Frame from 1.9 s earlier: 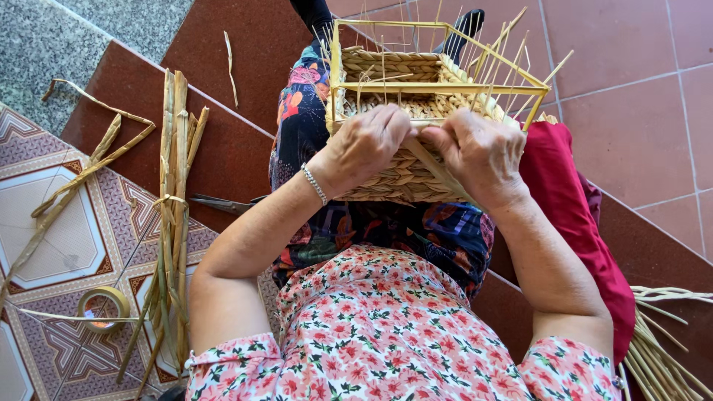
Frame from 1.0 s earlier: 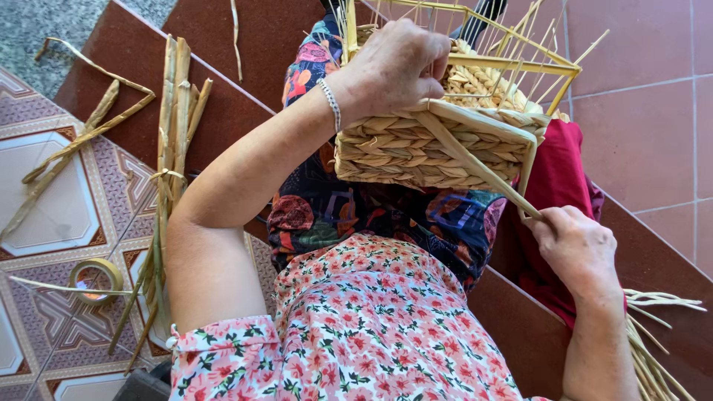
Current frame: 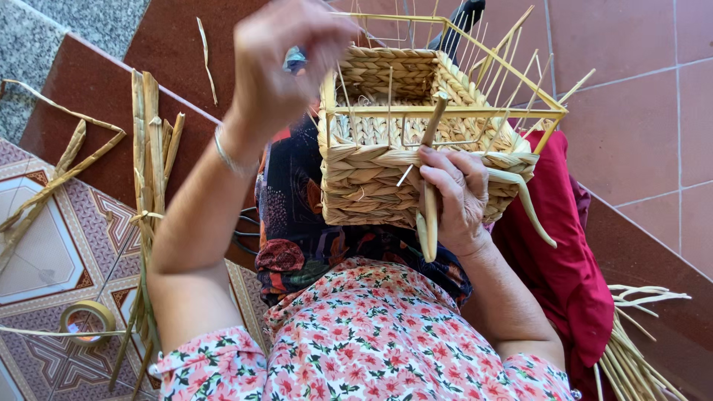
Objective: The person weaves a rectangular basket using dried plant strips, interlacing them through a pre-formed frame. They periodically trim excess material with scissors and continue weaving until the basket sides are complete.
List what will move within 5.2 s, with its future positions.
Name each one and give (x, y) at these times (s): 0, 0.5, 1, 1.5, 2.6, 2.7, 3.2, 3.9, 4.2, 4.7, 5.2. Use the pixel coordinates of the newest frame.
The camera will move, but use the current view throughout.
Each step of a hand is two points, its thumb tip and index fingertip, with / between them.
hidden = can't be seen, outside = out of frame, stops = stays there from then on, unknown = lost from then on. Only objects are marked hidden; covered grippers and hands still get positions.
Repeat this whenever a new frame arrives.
rectangular woven basket on frame: (421, 139) (422, 134) (423, 120) (425, 124) (408, 130) (417, 123) (418, 119) (407, 106) (417, 104) (418, 100) (407, 101)
dried weaving strip: (430, 189) (425, 204) (400, 121) (416, 86) (524, 84) (549, 66) (467, 89) (603, 144) (613, 121) (603, 129) (602, 129)
left hand: (341, 49)/(348, 51) (426, 139)/(453, 141) (384, 76)/(381, 64) (438, 28)/(407, 24) (432, 142)/(453, 144) (431, 114)/(451, 111) (316, 125)/(278, 80) (338, 114)/(299, 60) (392, 89)/(411, 57) (420, 75)/(423, 66) (443, 69)/(438, 74)
right hand: (417, 178)/(427, 169) (425, 174)/(430, 152) (437, 173)/(436, 169) (416, 171)/(411, 158) (488, 149)/(487, 132) (494, 153)/(493, 140) (480, 59)/(491, 70) (502, 110)/(517, 111) (479, 87)/(495, 96) (494, 94)/(512, 96) (495, 130)/(500, 107)

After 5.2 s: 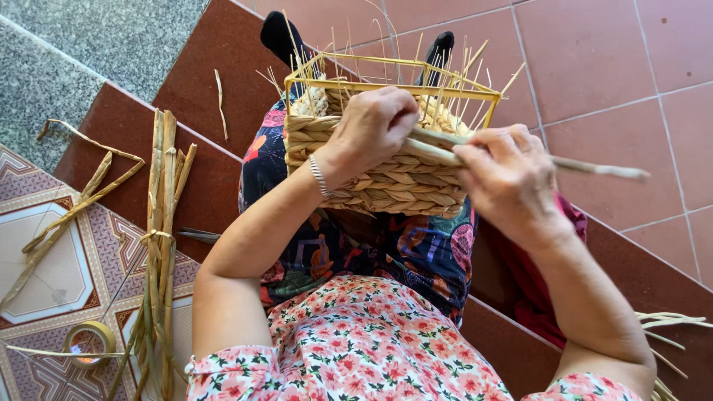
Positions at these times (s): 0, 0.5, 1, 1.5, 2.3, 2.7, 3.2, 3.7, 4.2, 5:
dried weaving strip: (551, 162) (576, 144) (545, 153) (548, 200) hidden hidden hidden hidden hidden hidden
left hand: (411, 116)/(407, 121) (426, 147)/(417, 121) (397, 138)/(393, 139) (423, 117)/(421, 108) (420, 170)/(443, 140) (424, 151)/(422, 148) (429, 127)/(437, 109) (443, 177)/(457, 142) (437, 158)/(447, 147) (455, 156)/(475, 136)
right hand: (459, 167)/(459, 147) (470, 108)/(477, 99) (435, 129)/(459, 131) (456, 192)/(462, 165) (476, 132)/(481, 126) (451, 138)/(481, 133) (458, 189)/(482, 158) (507, 161)/(514, 153) (473, 147)/(492, 138) (517, 187)/(532, 174)

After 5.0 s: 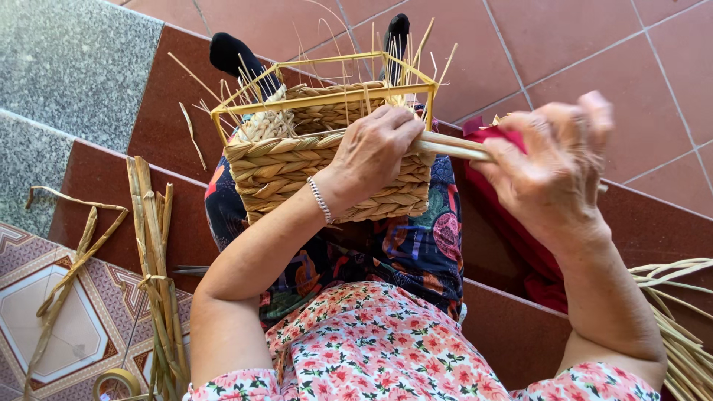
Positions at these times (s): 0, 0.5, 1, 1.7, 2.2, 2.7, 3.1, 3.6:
rectangular woven basket on frame: (330, 147) (324, 146) (323, 144) (390, 127) (337, 154) stops
tied bundle of dried strips: (156, 281) (156, 281) (156, 281) (173, 300) (153, 333) (198, 300) (140, 297) (175, 348)
long dried plant strip: hidden hidden hidden hidden (221, 235) (301, 162) (333, 177) (496, 58)
left hand: (409, 138)/(422, 113) (414, 124)/(415, 102) (421, 149)/(413, 109) (173, 211)/(168, 208) (223, 246)/(209, 242) (220, 266)/(212, 266) (223, 208)/(207, 185) (481, 89)/(470, 104)
right hand: (476, 157)/(485, 141) (430, 121)/(428, 115) (447, 88)/(462, 83) (531, 80)/(516, 91) (338, 231)/(324, 216) (407, 63)/(395, 56) (475, 64)/(476, 55) (522, 54)/(476, 32)

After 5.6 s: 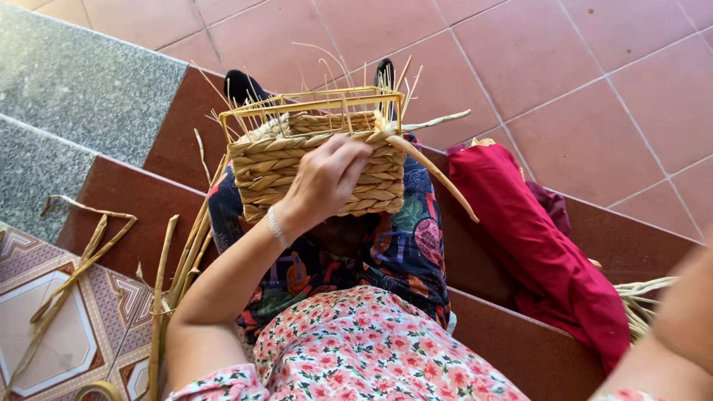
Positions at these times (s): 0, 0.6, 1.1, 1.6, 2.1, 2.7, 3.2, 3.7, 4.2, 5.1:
rectangular woven basket on frame: (317, 162) (319, 159) (317, 165) (326, 170) (325, 129) (356, 169) (365, 167) (364, 168) (359, 167) (353, 162)
long dried plant strip: hidden (533, 177) (480, 143) (488, 163) (387, 124) (397, 206) (336, 199) (335, 202) (352, 204) (429, 162)
left hand: (363, 159)/(364, 153) (390, 134)/(396, 124) (390, 141)/(388, 151) (417, 142)/(405, 149) (314, 81)/(311, 97) (253, 170)/(256, 171) (280, 165)/(279, 160) (294, 187)/(295, 178) (289, 178)/(285, 175) (297, 172)/(311, 167)
right hand: (653, 78)/(638, 79) (414, 134)/(412, 129) (421, 153)/(428, 144) (424, 137)/(419, 136) (460, 120)/(455, 123) (435, 162)/(454, 152) (324, 180)/(315, 153) (281, 167)/(285, 163) (316, 168)/(329, 160) (328, 169)/(328, 163)

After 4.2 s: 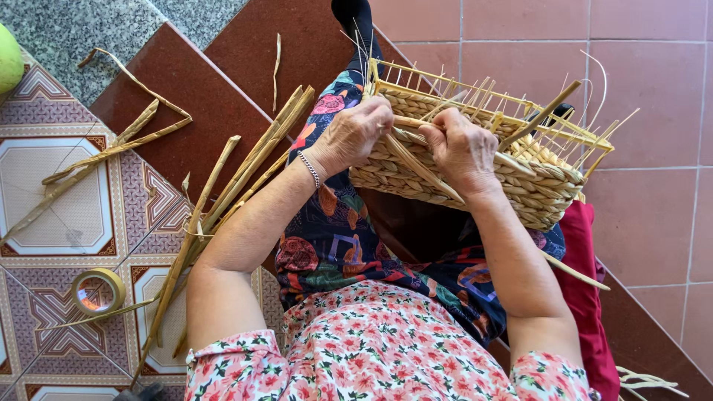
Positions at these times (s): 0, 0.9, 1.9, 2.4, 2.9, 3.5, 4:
rectangular woven basket on frame: (470, 150) (470, 144) (465, 145) (465, 143) (457, 146) (463, 142) (451, 139)
long dried plant strip: (446, 187) (562, 186) (429, 129) (447, 98) (437, 219) (486, 134) (544, 88)
left hand: (387, 128)/(386, 124) (394, 124)/(411, 125) (379, 110)/(381, 100) (391, 161)/(403, 144) (354, 118)/(363, 101) (381, 111)/(387, 95) (404, 185)/(409, 172)
right hand: (422, 131)/(439, 127) (444, 142)/(447, 135) (431, 144)/(444, 129) (434, 116)/(440, 122) (382, 241)/(378, 196) (467, 116)/(476, 119) (537, 130)/(524, 120)

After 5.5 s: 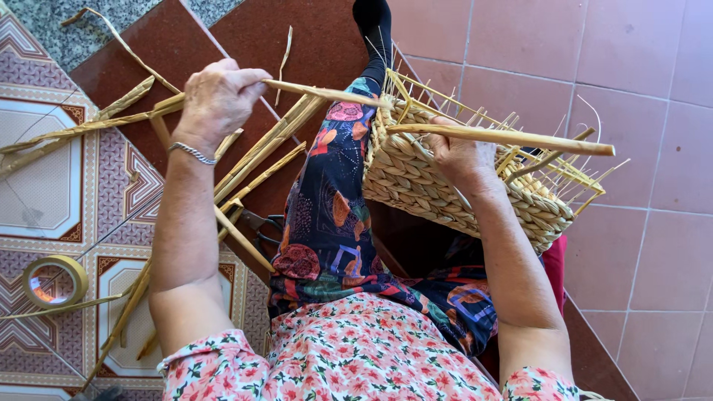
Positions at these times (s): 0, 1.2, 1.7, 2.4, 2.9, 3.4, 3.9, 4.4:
long dried plant strip: (284, 86) (547, 202) (497, 177) (509, 102) (458, 200) (469, 198) (470, 213) (476, 216)
left hand: (266, 87)/(266, 81) (376, 136)/(384, 122) (363, 153)/(404, 118) (384, 127)/(393, 125) (387, 138)/(386, 127) (384, 138)/(383, 140) (384, 135)/(389, 131) (387, 139)/(396, 129)
right hand: (430, 132)/(429, 122) (691, 282)/(677, 288) (599, 217)/(609, 202) (514, 97)/(515, 94) (444, 201)/(465, 206) (429, 168)/(471, 138) (428, 181)/(439, 183) (420, 150)/(423, 135)

